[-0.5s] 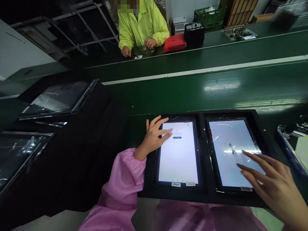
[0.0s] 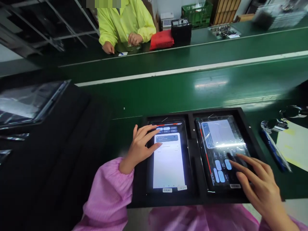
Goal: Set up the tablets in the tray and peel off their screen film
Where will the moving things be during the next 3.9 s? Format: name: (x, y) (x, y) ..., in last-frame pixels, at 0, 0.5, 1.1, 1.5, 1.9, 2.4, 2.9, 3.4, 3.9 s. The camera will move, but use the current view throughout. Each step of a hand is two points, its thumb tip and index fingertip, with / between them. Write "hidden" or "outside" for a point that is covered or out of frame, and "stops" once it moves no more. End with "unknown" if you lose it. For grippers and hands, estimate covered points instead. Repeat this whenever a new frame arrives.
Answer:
left hand: (159, 140)/(160, 131) (168, 142)/(166, 128) (174, 143)/(172, 128) (172, 141)/(172, 127) (163, 133)/(165, 124) (154, 134)/(153, 128) (158, 138)/(157, 130) stops
right hand: (238, 169)/(229, 161) (223, 168)/(218, 152) (224, 168)/(217, 154) (222, 165)/(215, 155) (230, 167)/(220, 158) (237, 198)/(224, 184) (225, 192)/(216, 177) (239, 194)/(225, 183) (223, 182)/(217, 166)

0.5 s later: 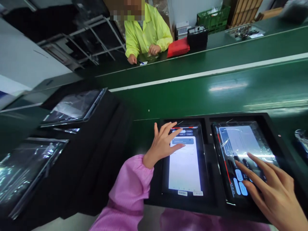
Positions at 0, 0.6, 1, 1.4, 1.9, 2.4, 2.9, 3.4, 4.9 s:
left hand: (183, 145)/(182, 131) (190, 146)/(187, 131) (187, 144)/(188, 130) (179, 136)/(181, 126) (170, 135)/(170, 130) (174, 140)/(173, 132) (173, 139)/(173, 133) (173, 139)/(173, 133) (171, 137)/(169, 127)
right hand: (246, 178)/(240, 160) (247, 178)/(239, 161) (245, 175)/(236, 164) (255, 178)/(242, 168) (265, 216)/(247, 197) (249, 206)/(237, 188) (268, 211)/(248, 196) (247, 194)/(238, 176) (255, 199)/(244, 193)

